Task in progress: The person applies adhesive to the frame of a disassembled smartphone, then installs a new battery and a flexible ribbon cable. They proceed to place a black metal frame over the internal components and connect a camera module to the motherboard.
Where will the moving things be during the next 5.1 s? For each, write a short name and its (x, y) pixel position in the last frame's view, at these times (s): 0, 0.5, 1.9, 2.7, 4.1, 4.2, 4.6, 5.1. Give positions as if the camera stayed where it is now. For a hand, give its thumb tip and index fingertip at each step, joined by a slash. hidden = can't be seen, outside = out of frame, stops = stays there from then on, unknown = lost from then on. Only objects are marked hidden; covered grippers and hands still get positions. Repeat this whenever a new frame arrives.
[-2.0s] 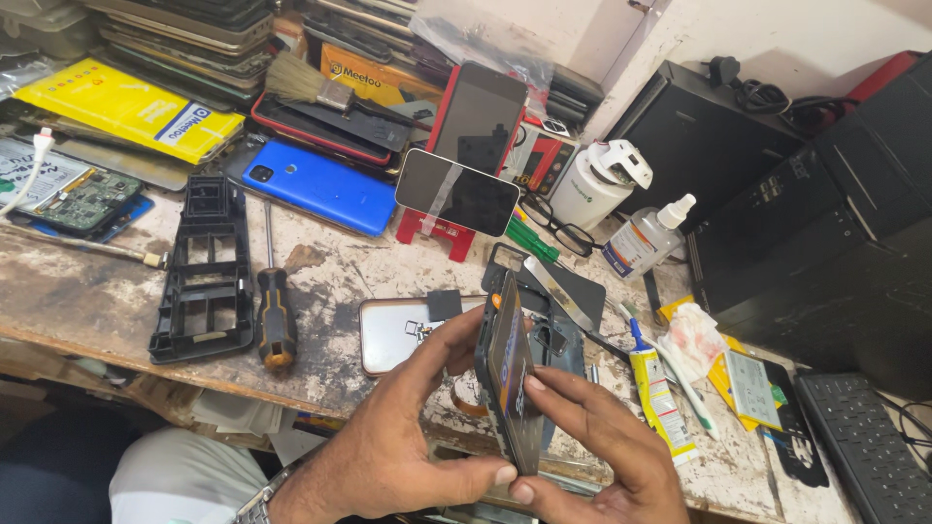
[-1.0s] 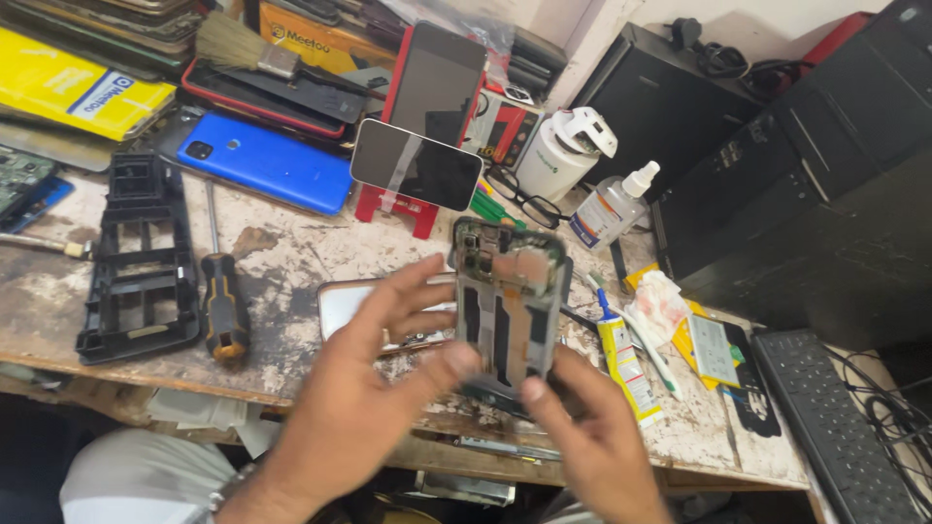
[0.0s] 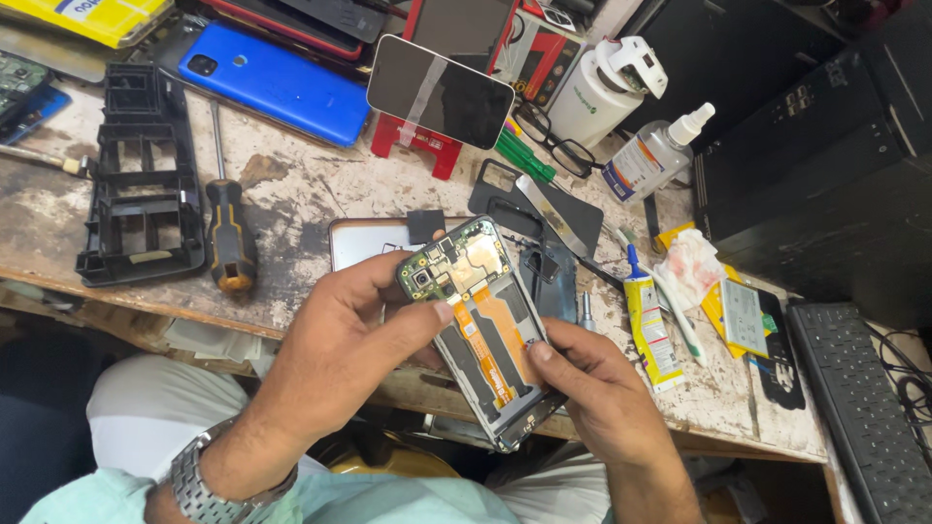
disassembled smartphone: (482, 333) (484, 334) (474, 321) (464, 312) (479, 339) (479, 340) (476, 339) (471, 337)
left hand: (443, 306)/(462, 285) (442, 326)/(460, 282) (443, 334)/(461, 277) (434, 328)/(455, 274) (444, 352)/(453, 303) (442, 353)/(452, 303) (440, 353)/(449, 302) (439, 355)/(445, 300)
right hand: (543, 347)/(510, 333) (541, 348)/(515, 328) (471, 354)/(467, 310) (476, 362)/(468, 318) (469, 352)/(498, 278) (468, 350)/(496, 279) (461, 345)/(475, 299) (457, 344)/(472, 304)

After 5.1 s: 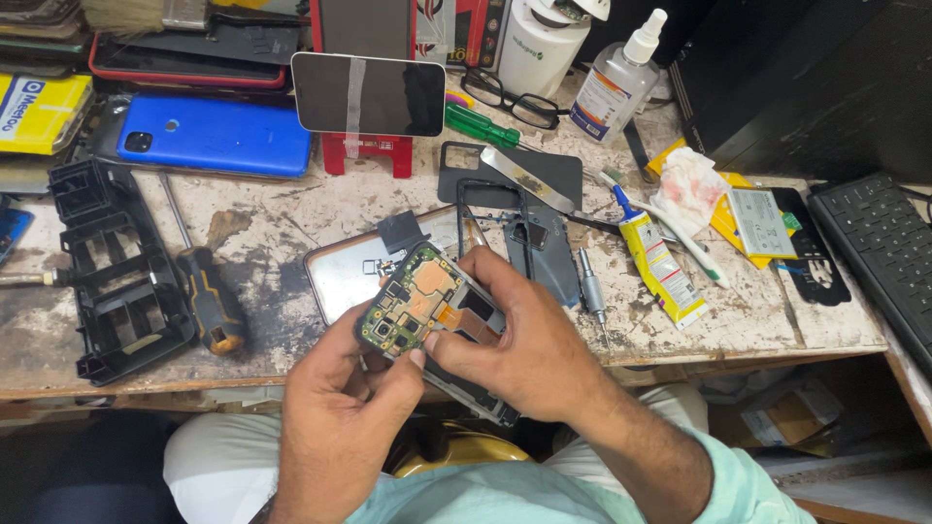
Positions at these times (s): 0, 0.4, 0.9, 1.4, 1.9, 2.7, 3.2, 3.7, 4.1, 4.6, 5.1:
disassembled smartphone: (449, 330) (445, 330) (444, 334) (426, 331) (438, 344) (438, 342) (451, 352) (437, 337) (439, 325) (428, 301) (391, 295)
left hand: (419, 358)/(414, 300) (415, 359)/(410, 301) (412, 361)/(408, 308) (381, 345)/(384, 298) (398, 360)/(400, 308) (396, 352)/(403, 303) (416, 350)/(419, 290) (394, 326)/(359, 233) (418, 347)/(360, 239) (402, 321)/(339, 217) (365, 311)/(295, 209)
right hand: (433, 342)/(442, 297) (427, 342)/(446, 289) (427, 341)/(439, 283) (474, 383)/(472, 289) (428, 362)/(437, 290) (418, 347)/(423, 296) (423, 336)/(427, 281) (480, 374)/(476, 307) (478, 360)/(477, 298) (482, 406)/(473, 374) (549, 355)/(555, 330)

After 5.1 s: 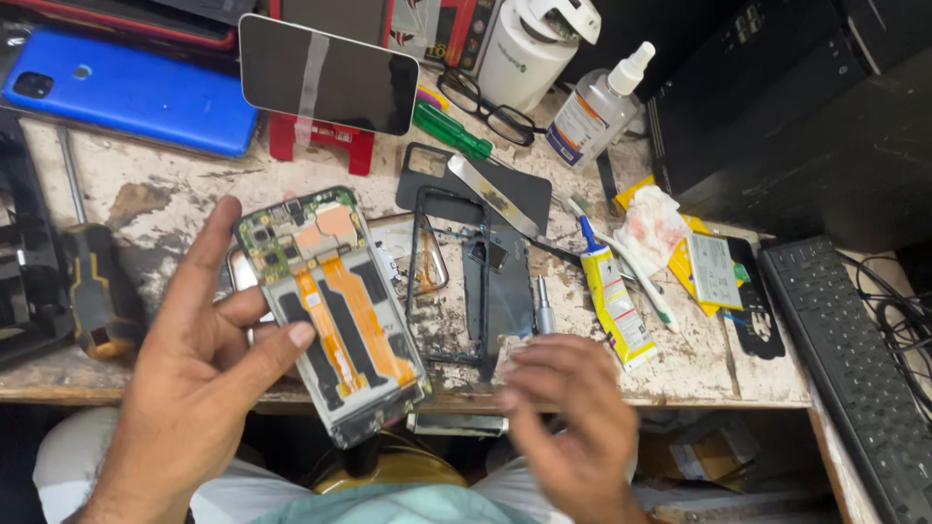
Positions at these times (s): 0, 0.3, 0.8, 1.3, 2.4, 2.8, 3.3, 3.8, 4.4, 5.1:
disassembled smartphone: (329, 314) (299, 316) (263, 321) (332, 306) (337, 312) (336, 314) (338, 305) (342, 313) (335, 319) (346, 316)
silver phone battery: (714, 271) (714, 271) (714, 271) (711, 254) (761, 251) (771, 248) (755, 258) (701, 289) (685, 278) (643, 289)
left hand: (295, 332)/(222, 203) (256, 341)/(199, 226) (233, 337)/(184, 240) (287, 323)/(196, 208) (299, 329)/(226, 209) (302, 313)/(244, 205) (303, 303)/(253, 204) (296, 306)/(263, 212) (305, 320)/(260, 216) (321, 322)/(270, 217)
right hand: (498, 396)/(508, 371) (553, 343)/(559, 323) (599, 319)/(603, 302) (694, 270)/(734, 255) (765, 245)/(778, 241) (789, 250)/(785, 238) (776, 278)/(770, 271) (724, 286)/(731, 266) (708, 271)/(719, 264) (411, 347)/(394, 319)

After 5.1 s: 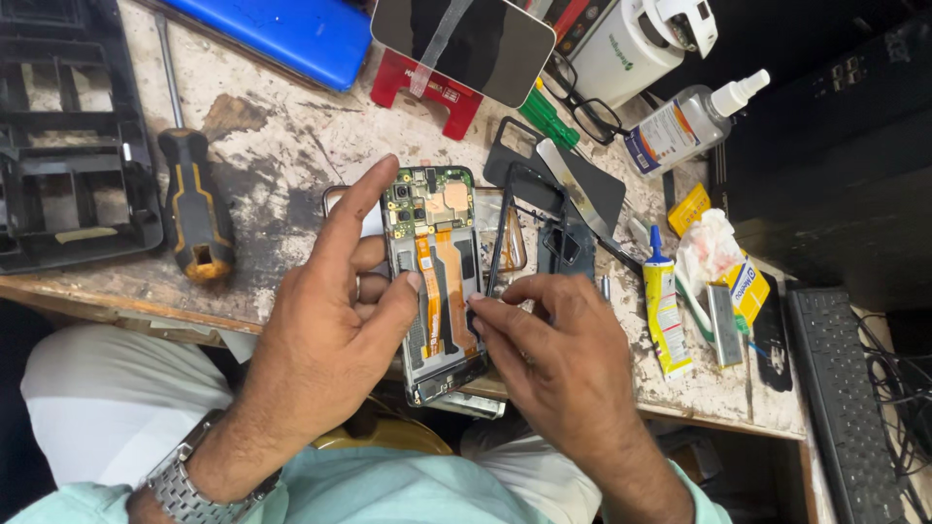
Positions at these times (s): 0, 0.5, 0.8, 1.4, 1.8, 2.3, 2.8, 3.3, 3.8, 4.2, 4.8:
disassembled smartphone: (437, 282) (435, 276) (435, 276) (430, 278) (433, 278) (434, 281) (397, 278) (424, 280) (432, 285) stops
silver phone battery: (724, 325) (724, 325) (724, 325) (724, 325) (724, 325) (724, 325) (757, 348) (727, 318) (814, 321) (520, 272) (456, 290)
left hand: (410, 283)/(381, 157) (409, 277)/(378, 156) (410, 279)/(379, 159) (412, 283)/(384, 159) (408, 285)/(384, 158) (404, 283)/(377, 160) (369, 280)/(337, 162) (388, 280)/(357, 153) (382, 289)/(367, 157) (384, 291)/(372, 159) (386, 293)/(377, 160)
right hand: (485, 328)/(480, 296) (498, 317)/(502, 301) (486, 322)/(501, 295) (483, 335)/(479, 322) (517, 318)/(544, 303) (484, 304)/(514, 254) (737, 336)/(777, 323) (691, 339)/(750, 301) (829, 338)/(843, 300) (559, 271)/(567, 243) (497, 285)/(507, 261)

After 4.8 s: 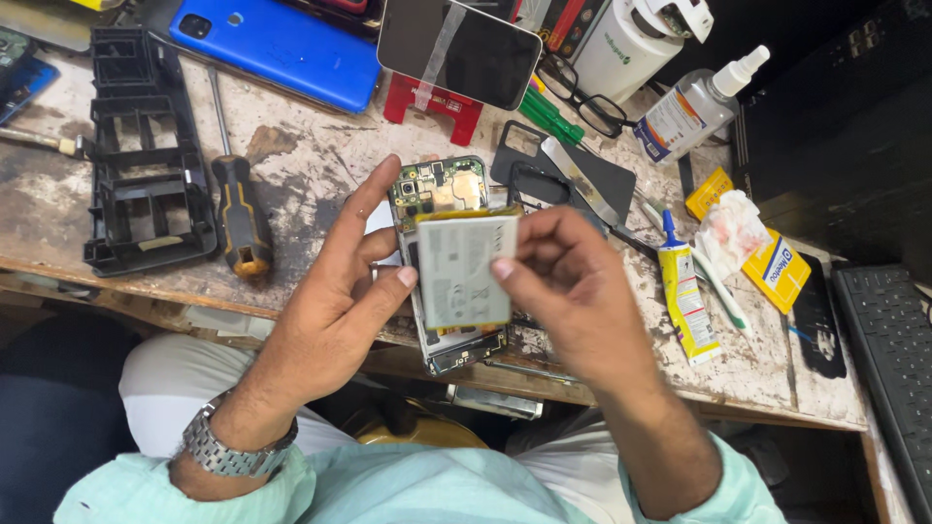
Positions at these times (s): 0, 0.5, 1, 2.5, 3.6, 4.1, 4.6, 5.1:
disassembled smartphone: (447, 262) (451, 268) (452, 269) (446, 285) (458, 276) (420, 294) (358, 250) (359, 250)
silver phone battery: (467, 271) (461, 290) (457, 295) (447, 313) (464, 303) (433, 321) (369, 275) (367, 273)
left hand: (406, 277)/(389, 164) (409, 281)/(391, 169) (409, 279)/(392, 170) (419, 298)/(378, 173) (448, 292)/(406, 181) (407, 309)/(365, 222) (347, 264)/(294, 186) (350, 262)/(302, 183)
right hand: (504, 263)/(513, 242) (488, 281)/(495, 258) (481, 286)/(496, 264) (473, 254)/(479, 229) (526, 290)/(509, 258) (454, 330)/(464, 299) (494, 253)/(506, 210) (528, 261)/(539, 227)

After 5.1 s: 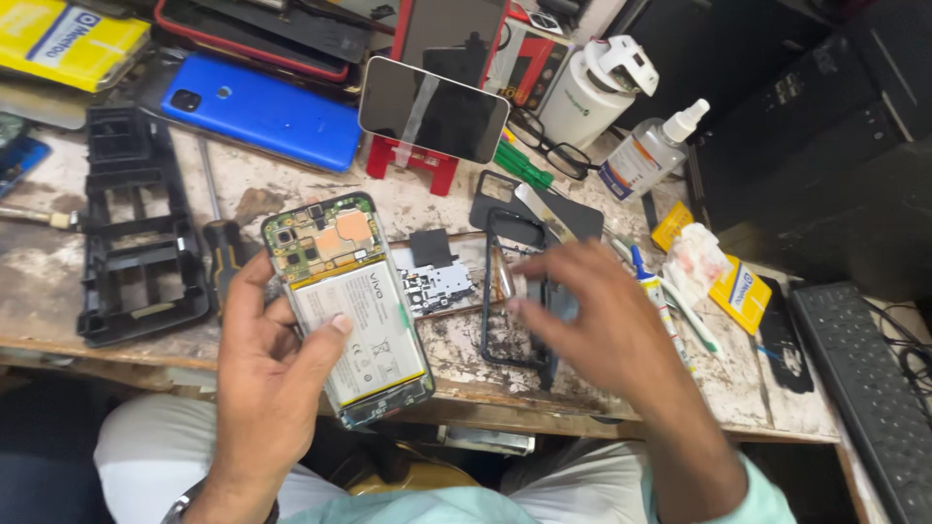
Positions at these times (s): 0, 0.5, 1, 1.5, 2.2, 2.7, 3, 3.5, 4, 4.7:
disassembled smartphone: (348, 310) (366, 315) (368, 319) (366, 334) (373, 348) (398, 348) (405, 355) (429, 355) (441, 347) (454, 339)
silver phone battery: (358, 333) (374, 335) (377, 337) (374, 357) (382, 367) (402, 365) (409, 372) (434, 384) (447, 373) (460, 370)
black phone frame: (517, 288) (517, 294) (525, 288) (517, 290) (519, 289) (551, 269) (561, 268) (502, 292) (508, 293) (507, 279)
left hand: (340, 323)/(291, 251) (356, 322)/(306, 250) (348, 316)/(318, 258) (336, 294)/(334, 275) (373, 293)/(349, 255) (399, 307)/(408, 283) (412, 312)/(423, 299) (462, 330)/(455, 318) (473, 328)/(463, 315) (479, 324)/(474, 307)
right hand: (509, 309)/(516, 275) (515, 377)/(516, 353) (523, 375)/(520, 350) (521, 378)/(516, 353) (521, 376)/(517, 352) (539, 362)/(536, 337) (540, 362)/(539, 337) (521, 389)/(513, 359) (462, 394)/(506, 266) (482, 322)/(511, 232)

